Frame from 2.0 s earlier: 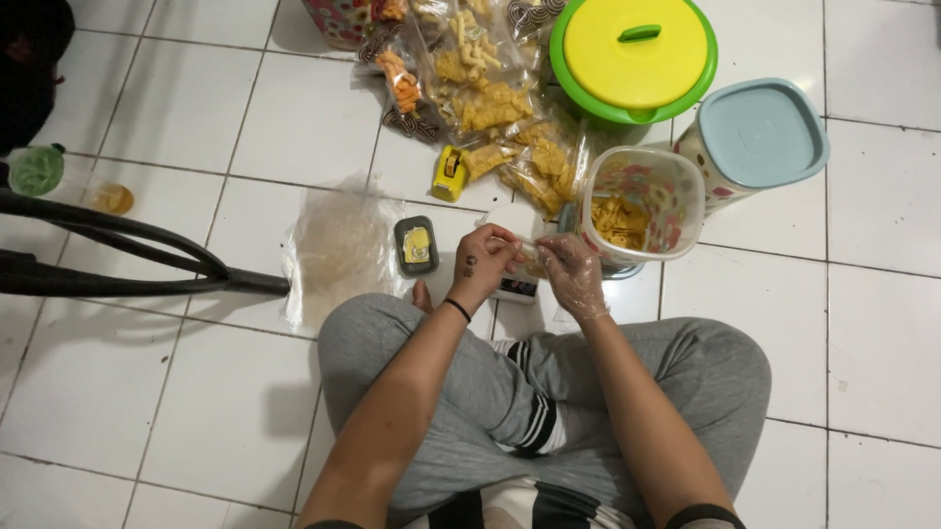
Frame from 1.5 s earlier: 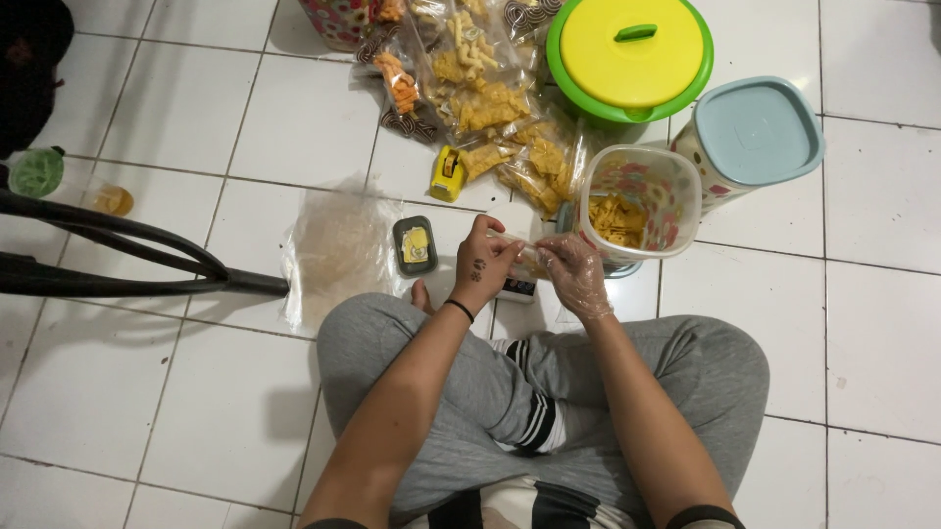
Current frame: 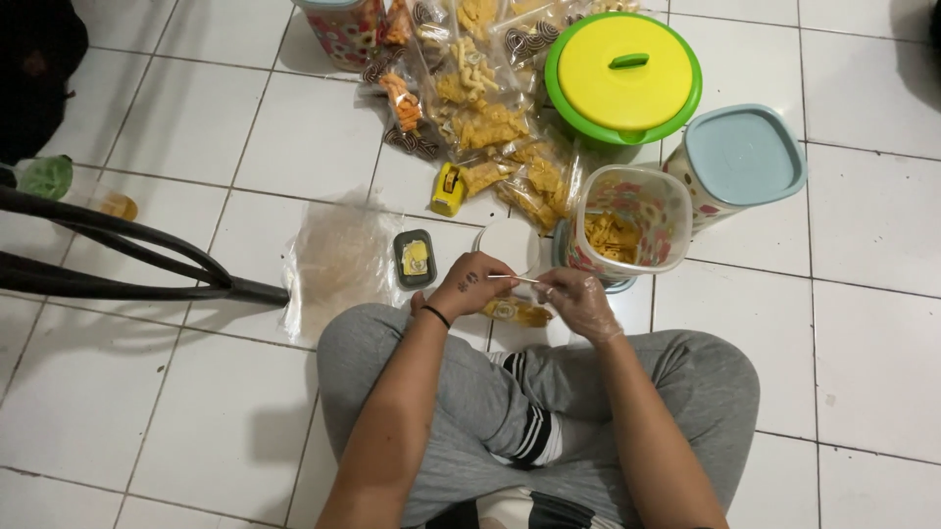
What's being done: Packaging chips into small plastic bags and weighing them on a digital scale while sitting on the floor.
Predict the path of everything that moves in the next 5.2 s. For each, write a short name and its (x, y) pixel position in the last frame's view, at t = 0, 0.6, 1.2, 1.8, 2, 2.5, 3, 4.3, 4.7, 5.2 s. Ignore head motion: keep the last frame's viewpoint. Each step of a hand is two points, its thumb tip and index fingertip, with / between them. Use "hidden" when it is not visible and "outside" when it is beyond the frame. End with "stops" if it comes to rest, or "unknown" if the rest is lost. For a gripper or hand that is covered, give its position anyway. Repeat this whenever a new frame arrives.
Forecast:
small clear bag of yellow chips: (518, 303) (519, 294) (521, 292) (521, 288) (522, 288) (523, 283) (524, 285) (581, 183) (588, 185) (553, 185)
left hand: (507, 283)/(513, 285) (500, 265)/(515, 258) (502, 263)/(506, 253) (500, 267)/(507, 247) (497, 265)/(502, 254) (497, 266)/(507, 255) (496, 262)/(501, 256) (511, 247)/(507, 230) (513, 250)/(507, 237) (504, 255)/(498, 240)
right hand: (541, 294)/(534, 286) (558, 281)/(550, 268) (557, 273)/(556, 261) (556, 277)/(555, 261) (561, 276)/(558, 263) (558, 278)/(557, 264) (563, 275)/(561, 275) (546, 162)/(548, 172) (547, 192)/(554, 165) (504, 296)/(503, 280)

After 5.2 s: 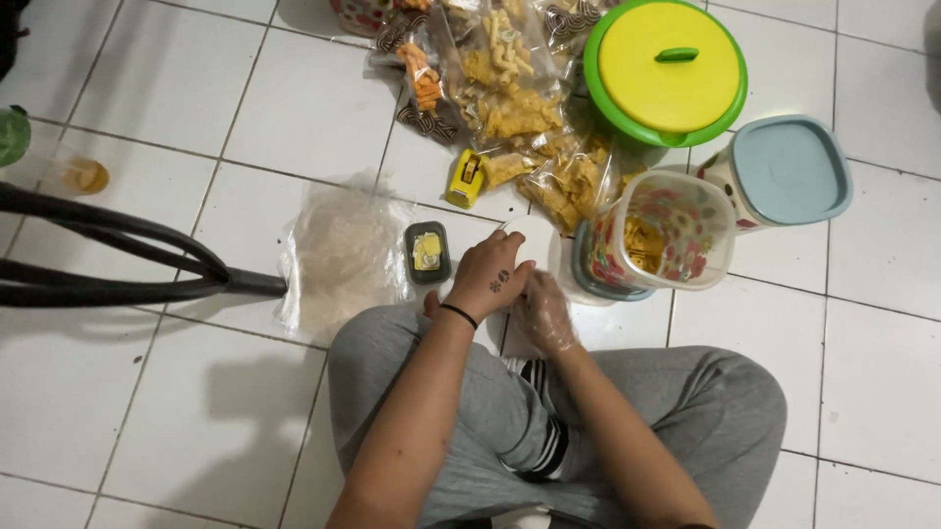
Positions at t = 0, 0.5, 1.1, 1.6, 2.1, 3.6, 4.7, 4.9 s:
empty clear zip bag: hidden hidden hidden hidden (339, 254) (329, 246) (395, 183) (486, 218)
left hand: (527, 262)/(518, 243) (346, 250)/(336, 237) (331, 291)/(314, 274) (332, 290)/(315, 272) (334, 294)/(320, 277) (301, 238)/(320, 258) (346, 198)/(367, 210) (425, 198)/(427, 215)
right hand: (512, 296)/(512, 279) (445, 286)/(441, 261) (370, 285)/(356, 250) (365, 269)/(364, 263) (360, 258)/(354, 216) (340, 269)/(332, 264) (452, 211)/(415, 195) (531, 222)/(530, 204)

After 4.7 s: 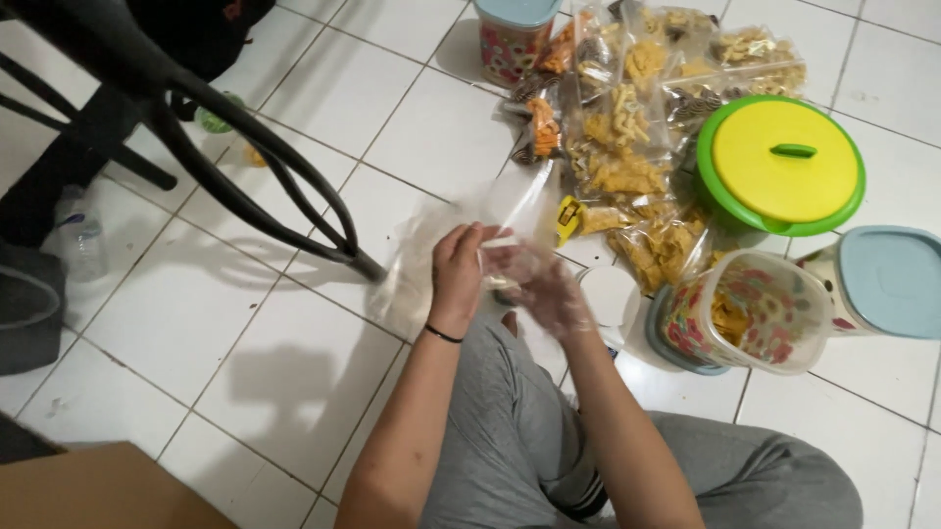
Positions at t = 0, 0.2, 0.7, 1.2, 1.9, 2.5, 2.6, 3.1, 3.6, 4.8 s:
empty clear zip bag: (518, 220) (593, 267) (609, 322) (613, 313) (620, 312) (626, 315) (626, 318) (627, 317) (626, 317) (633, 306)
left hand: (478, 223)/(492, 237) (542, 238)/(540, 253) (586, 270)/(584, 284) (584, 277)/(582, 286) (581, 282)/(589, 294) (590, 280)/(594, 306) (597, 274)/(595, 300) (601, 267)/(596, 300) (602, 263)/(587, 302) (616, 286)/(584, 255)
right hand: (560, 255)/(525, 235) (625, 283)/(627, 267) (634, 342)/(631, 340) (648, 341)/(645, 338) (653, 345)/(650, 334) (663, 338)/(650, 355) (661, 340)/(649, 352) (655, 342)/(648, 337) (664, 338)/(650, 342) (669, 333)/(672, 344)

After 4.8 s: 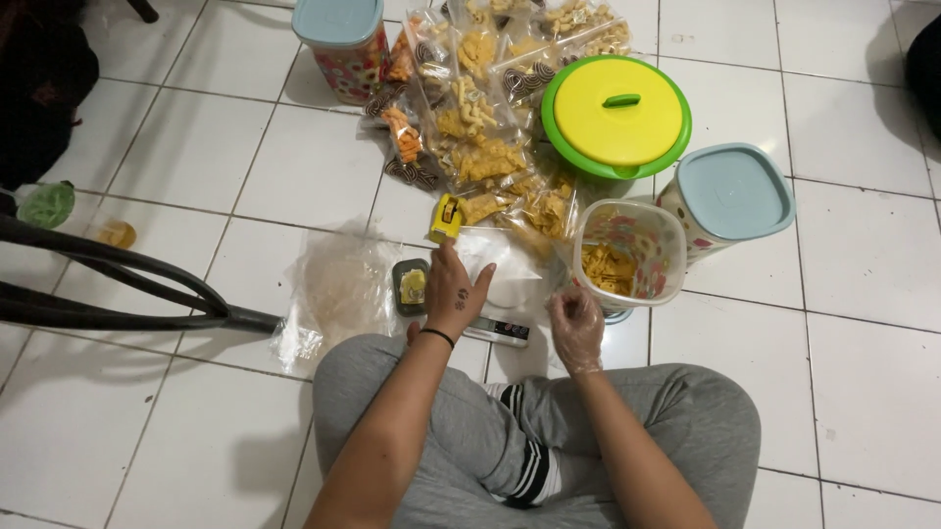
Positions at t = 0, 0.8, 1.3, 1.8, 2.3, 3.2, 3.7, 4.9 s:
empty clear zip bag: (512, 279) (507, 287) (508, 291) (503, 301) (507, 303) (507, 280) stops
left hand: (487, 265)/(453, 244) (505, 291)/(505, 307) (504, 267)/(492, 303) (501, 267)/(499, 270) (509, 278)/(494, 287) (466, 259)/(472, 266) (461, 245)/(466, 278) (459, 240)/(457, 280)
right hand: (553, 294)/(559, 303) (516, 310)/(508, 311) (512, 316)/(508, 307) (525, 310)/(535, 271) (535, 319)/(528, 271) (548, 294)/(550, 294) (550, 293)/(547, 304) (548, 294)/(552, 287)

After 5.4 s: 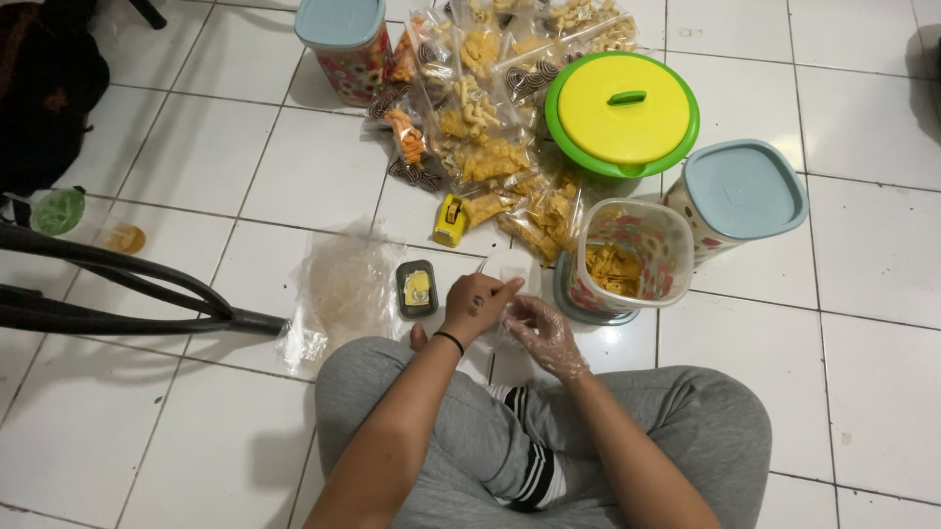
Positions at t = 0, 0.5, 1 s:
right hand: (503, 327)/(507, 303) (494, 332)/(500, 320) (532, 298)/(523, 285)

